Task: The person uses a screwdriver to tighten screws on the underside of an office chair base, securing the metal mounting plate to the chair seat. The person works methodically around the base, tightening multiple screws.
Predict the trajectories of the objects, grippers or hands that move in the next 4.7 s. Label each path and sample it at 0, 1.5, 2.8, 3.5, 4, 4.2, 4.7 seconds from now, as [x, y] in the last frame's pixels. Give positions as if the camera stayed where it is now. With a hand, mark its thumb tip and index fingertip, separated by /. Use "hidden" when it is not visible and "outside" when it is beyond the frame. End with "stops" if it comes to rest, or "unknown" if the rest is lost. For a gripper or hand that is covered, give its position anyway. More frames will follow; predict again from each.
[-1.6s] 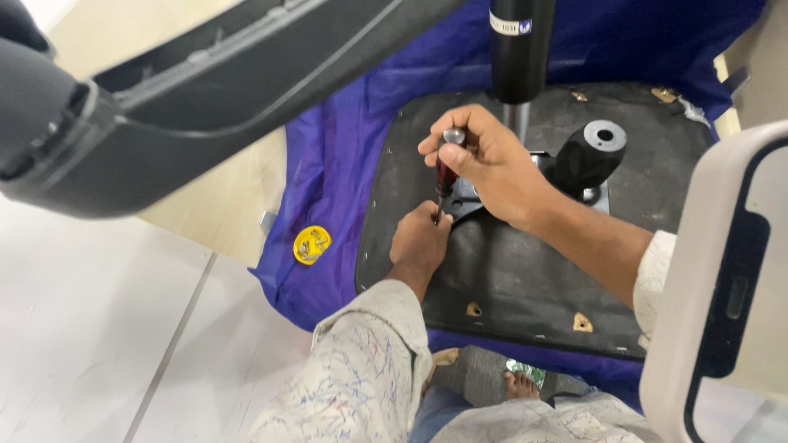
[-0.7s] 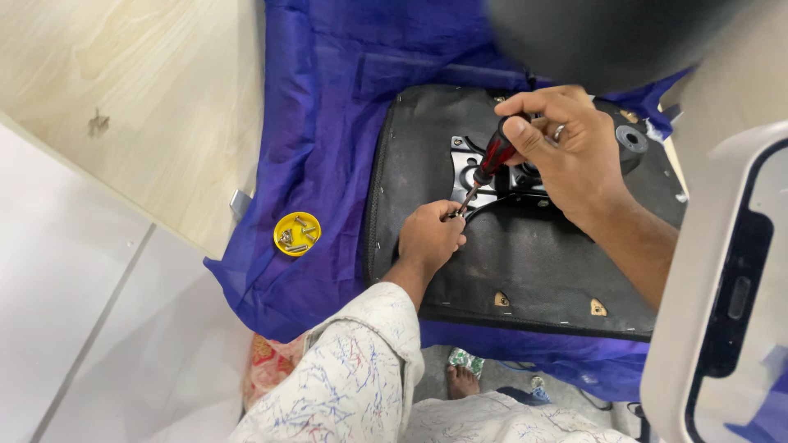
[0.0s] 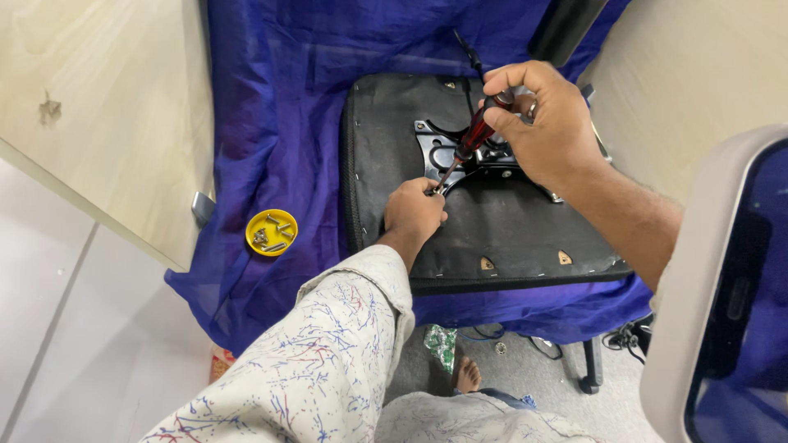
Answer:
left hand: [437, 197]/[440, 190] [435, 191]/[426, 182] [434, 197]/[434, 194] [436, 198]/[437, 199] [445, 189]/[442, 196] [443, 184]/[443, 191] [435, 176]/[443, 179]
right hand: [490, 118]/[495, 95] [480, 98]/[455, 72] [482, 122]/[469, 83] [465, 97]/[463, 80] [493, 129]/[467, 106] [456, 115]/[477, 78] [508, 119]/[480, 95]

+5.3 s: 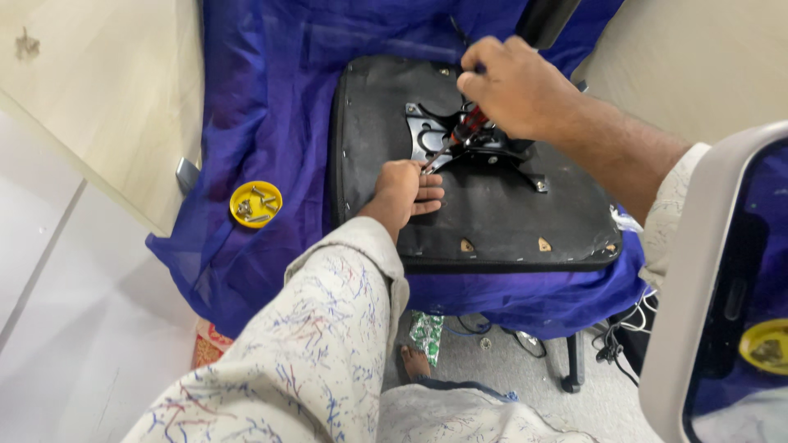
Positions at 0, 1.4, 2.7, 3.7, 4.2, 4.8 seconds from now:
metal screw: [422, 172] [404, 177] [410, 179] [419, 175] [430, 177] [437, 178]
left hand: [415, 167]/[429, 167] [396, 160]/[413, 179] [401, 170]/[413, 179] [414, 172]/[426, 175] [423, 171]/[431, 173] [431, 170]/[443, 171]
right hand: [456, 83]/[457, 67] [449, 134]/[421, 105] [445, 63]/[464, 56] [460, 111]/[457, 86] [461, 90]/[455, 87] [461, 106]/[453, 93]

